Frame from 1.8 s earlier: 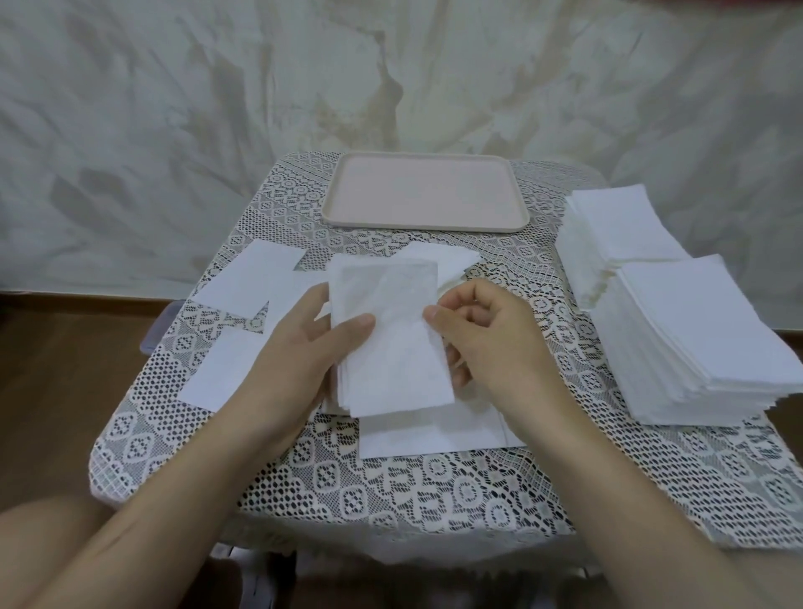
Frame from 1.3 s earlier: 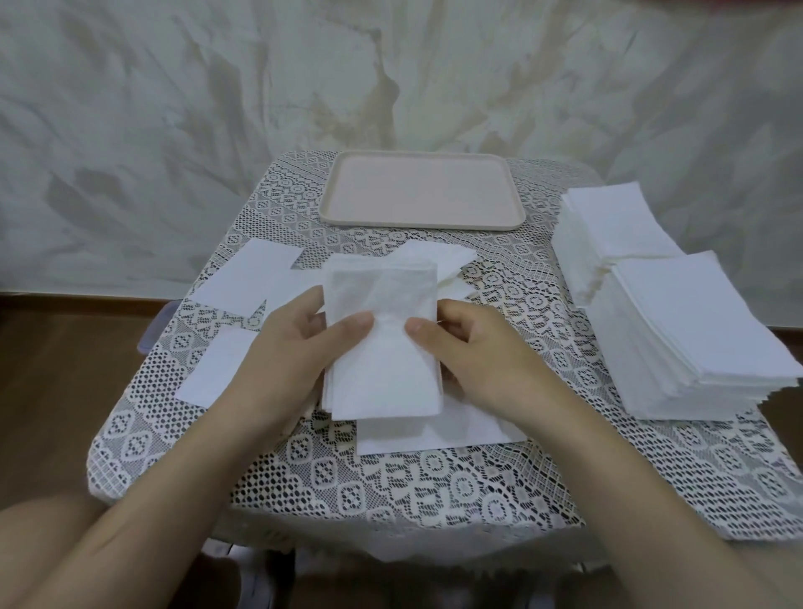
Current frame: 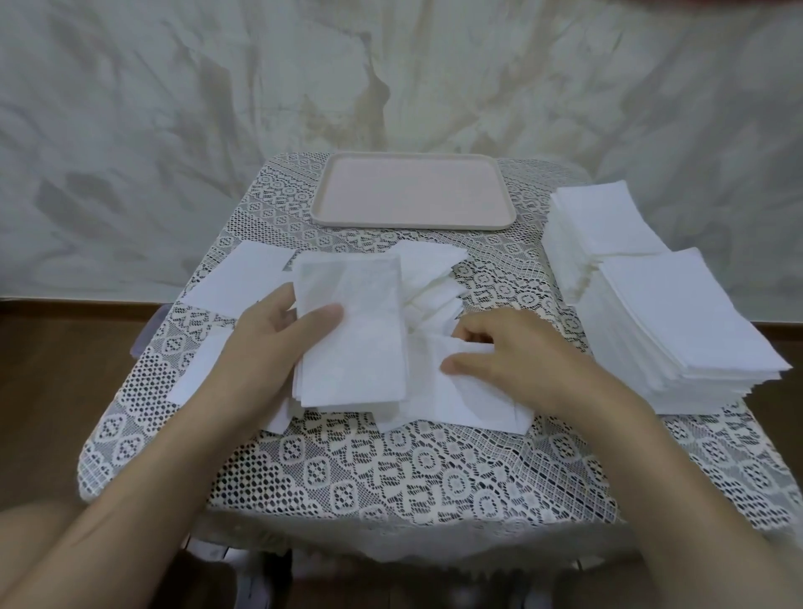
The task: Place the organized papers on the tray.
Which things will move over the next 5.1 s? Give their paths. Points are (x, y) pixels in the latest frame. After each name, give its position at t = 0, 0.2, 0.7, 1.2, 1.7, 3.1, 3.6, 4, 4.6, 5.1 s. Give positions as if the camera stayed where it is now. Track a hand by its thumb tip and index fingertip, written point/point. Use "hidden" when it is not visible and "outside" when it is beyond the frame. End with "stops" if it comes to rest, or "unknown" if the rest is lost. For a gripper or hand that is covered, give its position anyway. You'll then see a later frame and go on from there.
stack of white paper napkins: (351, 329) (339, 317) (327, 316) (330, 319) (335, 320) (339, 320) (360, 330) (353, 331) (321, 312) (328, 320)
few white paper napkins: (462, 383) (469, 321) (441, 355) (444, 359) (458, 364) (432, 322) (378, 330) hidden hidden hidden
small bunch of white paper napkins: (425, 270) (425, 270) (425, 270) (425, 270) (425, 270) (425, 270) (425, 270) (425, 270) (407, 259) (423, 336)
left hand: (333, 310)/(343, 292) (320, 299)/(331, 287) (306, 295)/(316, 284) (310, 301)/(321, 288) (317, 300)/(328, 290) (318, 290)/(336, 289) (325, 297)/(338, 282) (337, 306)/(330, 284) (299, 292)/(306, 277) (308, 297)/(317, 284)
right hand: (443, 364)/(464, 363) (472, 296)/(497, 313) (441, 328)/(453, 317) (447, 329)/(459, 336) (477, 339)/(477, 340) (457, 294)/(447, 291) (422, 304)/(421, 309) (403, 288)/(406, 301) (404, 290)/(404, 297) (453, 365)/(449, 370)

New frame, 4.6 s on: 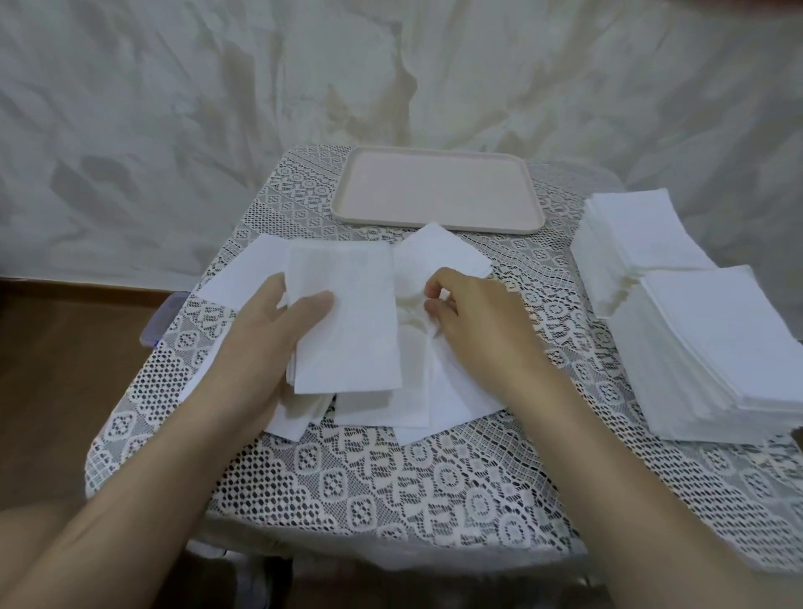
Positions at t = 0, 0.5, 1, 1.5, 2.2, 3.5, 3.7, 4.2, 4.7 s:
stack of white paper napkins: (344, 316) (352, 325) (344, 324) (340, 327) (342, 327) (339, 322) (340, 324) (318, 310) (343, 326)
small bunch of white paper napkins: (438, 265) (453, 347) (445, 340) (462, 327) (459, 317) (469, 350) (475, 339) (462, 340) (481, 306)
left hand: (322, 294)/(329, 278) (332, 301)/(341, 287) (326, 298)/(338, 282) (322, 302)/(333, 285) (323, 302)/(334, 283) (313, 292)/(330, 282) (314, 292)/(329, 282) (292, 278)/(312, 266) (318, 295)/(334, 290)
right hand: (430, 296)/(429, 303) (480, 379)/(476, 384) (445, 335)/(472, 340) (489, 312)/(496, 326) (482, 306)/(472, 295) (477, 318)/(481, 325) (487, 306)/(509, 317) (480, 309)/(503, 327) (495, 301)/(488, 291)

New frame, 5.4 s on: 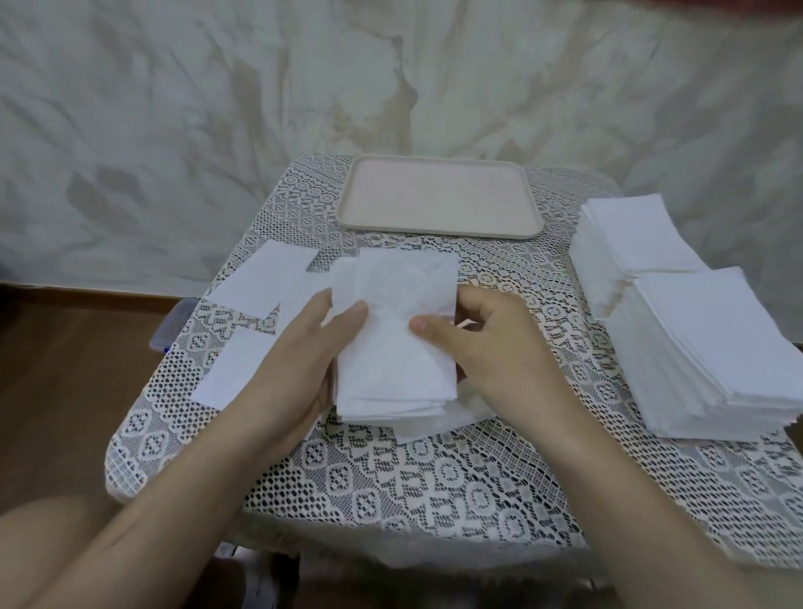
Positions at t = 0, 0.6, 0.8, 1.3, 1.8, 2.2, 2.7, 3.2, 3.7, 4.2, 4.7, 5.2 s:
stack of white paper napkins: (391, 337) (382, 340) (379, 338) (373, 323) (391, 303) (390, 304) (387, 310) (388, 306) (401, 276) (391, 341) (392, 333) (344, 319)
several loose white paper napkins: hidden hidden hidden (411, 396) (411, 396) (411, 396) (411, 396) (411, 396) (411, 396) (426, 378) (437, 363) (447, 351)
left hand: (359, 304)/(374, 289) (375, 307)/(379, 287) (370, 310)/(372, 283) (372, 286)/(363, 269) (379, 327)/(366, 270) (398, 322)/(365, 271) (384, 338)/(364, 278) (395, 339)/(358, 284) (377, 307)/(361, 270) (385, 271)/(383, 267) (395, 293)/(378, 273) (337, 294)/(335, 273)
right hand: (415, 321)/(420, 321) (421, 322)/(434, 327) (411, 312)/(433, 309) (379, 355)/(380, 340) (419, 324)/(424, 273) (419, 329)/(429, 283) (416, 334)/(425, 280) (423, 325)/(429, 276) (426, 303)/(440, 269) (409, 288)/(400, 282) (410, 294)/(398, 310) (465, 333)/(454, 321)

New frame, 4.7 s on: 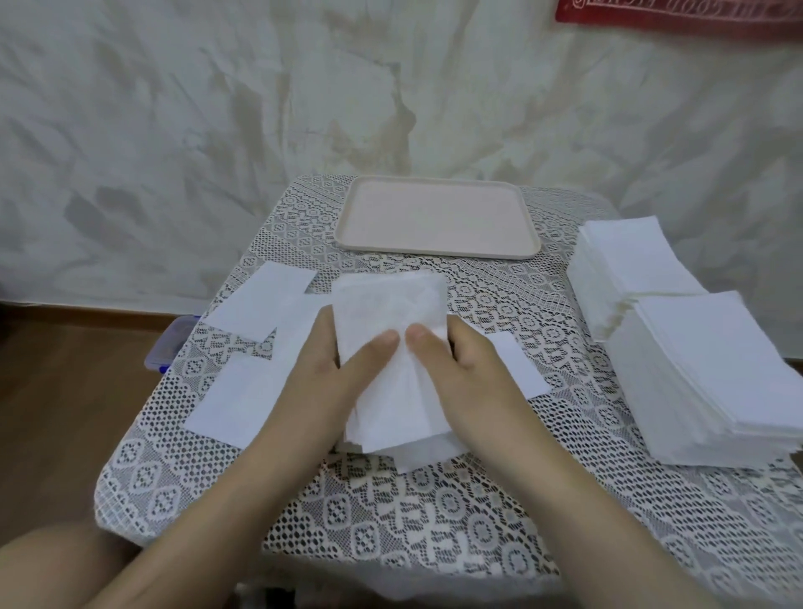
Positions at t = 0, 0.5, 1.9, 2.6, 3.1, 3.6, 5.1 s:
stack of white paper napkins: (391, 359) (343, 344) (313, 339) (322, 343) (341, 344) (347, 340) (365, 357)
several loose white paper napkins: (438, 388) (447, 374) (458, 374) (425, 381) (463, 370) (466, 324) (396, 358)
left hand: (395, 320)/(378, 298) (336, 319)/(335, 297) (305, 314)/(311, 296) (316, 325)/(318, 303) (319, 308)/(327, 311) (323, 306)/(322, 292) (346, 315)/(352, 303)
right hand: (410, 320)/(398, 336) (465, 357)/(454, 344) (469, 355)/(474, 361) (424, 369)/(450, 382) (472, 351)/(472, 355) (483, 308)/(471, 301) (403, 326)/(417, 352)

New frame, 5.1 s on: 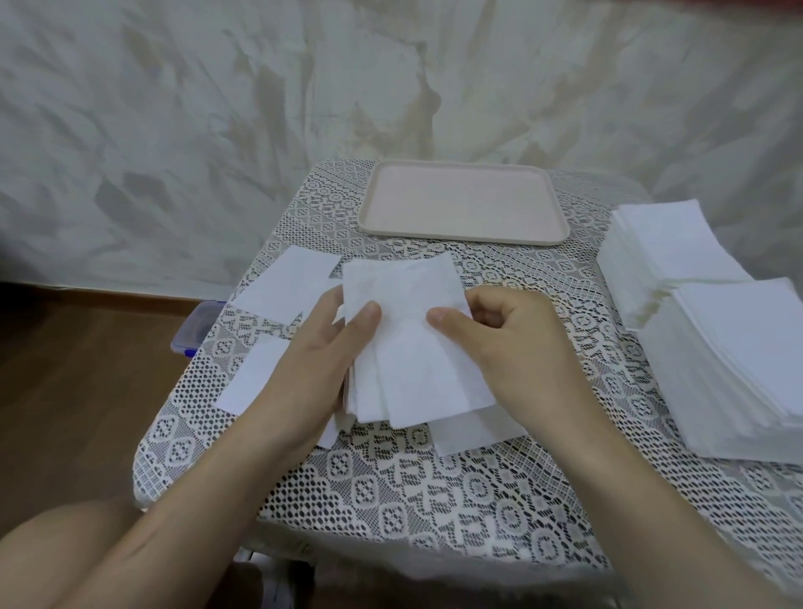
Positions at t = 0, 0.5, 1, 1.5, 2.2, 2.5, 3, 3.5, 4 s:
stack of white paper napkins: (393, 340) (402, 341) (401, 344) (406, 342) (268, 308) (253, 310) (249, 312) stops
white paper napkin: (286, 284) (286, 284) (286, 284) (286, 284) (286, 284) (286, 284) (286, 284) (286, 284) (257, 238)
left hand: (375, 298)/(380, 286) (382, 300)/(384, 286) (373, 308)/(379, 298) (389, 312)/(391, 294) (259, 293)/(275, 291) (249, 294)/(257, 291) (241, 295)/(256, 292) (229, 296)/(241, 285) (230, 296)/(241, 288)
right hand: (432, 310)/(446, 336) (442, 306)/(470, 332) (422, 319)/(447, 339) (421, 328)/(421, 342) (372, 297)/(363, 293) (330, 281)/(325, 267) (354, 259)/(350, 264) (315, 261)/(320, 260) (330, 259)/(320, 264)

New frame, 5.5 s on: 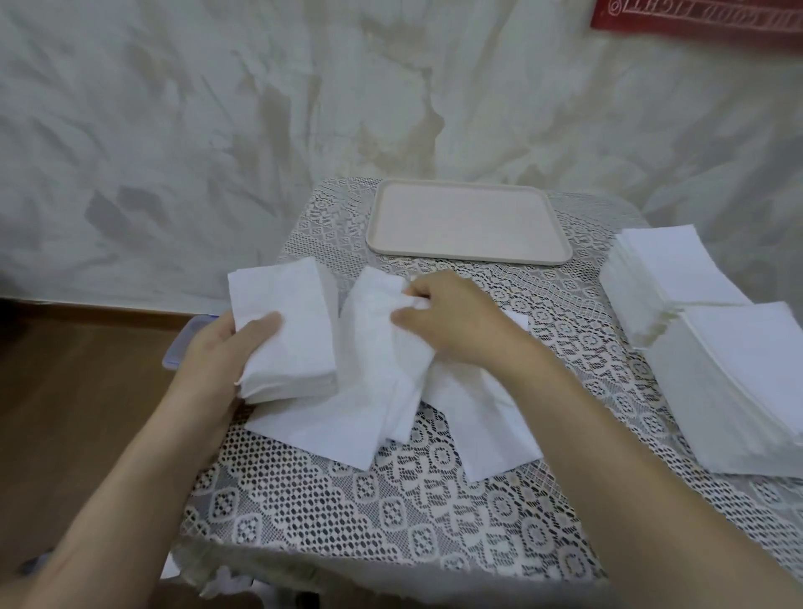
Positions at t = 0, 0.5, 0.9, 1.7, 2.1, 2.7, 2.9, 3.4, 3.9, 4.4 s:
stack of white paper napkins: (285, 329) (335, 333) (306, 338) (316, 324) (380, 339) (380, 351) (375, 351) (378, 355) stops
white paper napkin: (383, 316) (478, 339) (487, 315) (487, 315) (487, 315) (487, 315) (487, 315) (487, 315) hidden hidden
white paper napkin: (321, 423) (321, 423) (350, 442) (421, 386) (492, 388) (494, 383) (489, 365) (486, 383) (499, 361) (501, 366)
left hand: (275, 315)/(287, 311) (327, 321)/(340, 317) (297, 323)/(305, 318) (305, 312)/(313, 301) (373, 323)/(375, 306) (374, 335)/(383, 319) (366, 333)/(378, 318) (371, 336)/(381, 317) (370, 338)/(381, 323) (367, 328)/(381, 316)
right hand: (396, 313)/(404, 320) (488, 337)/(493, 303) (376, 414)/(408, 418) (442, 382)/(457, 395) (519, 385)/(534, 401) (506, 383)/(516, 390) (513, 360)/(525, 370) (498, 383)/(522, 393) (515, 353)/(524, 357) (516, 355)/(511, 362)

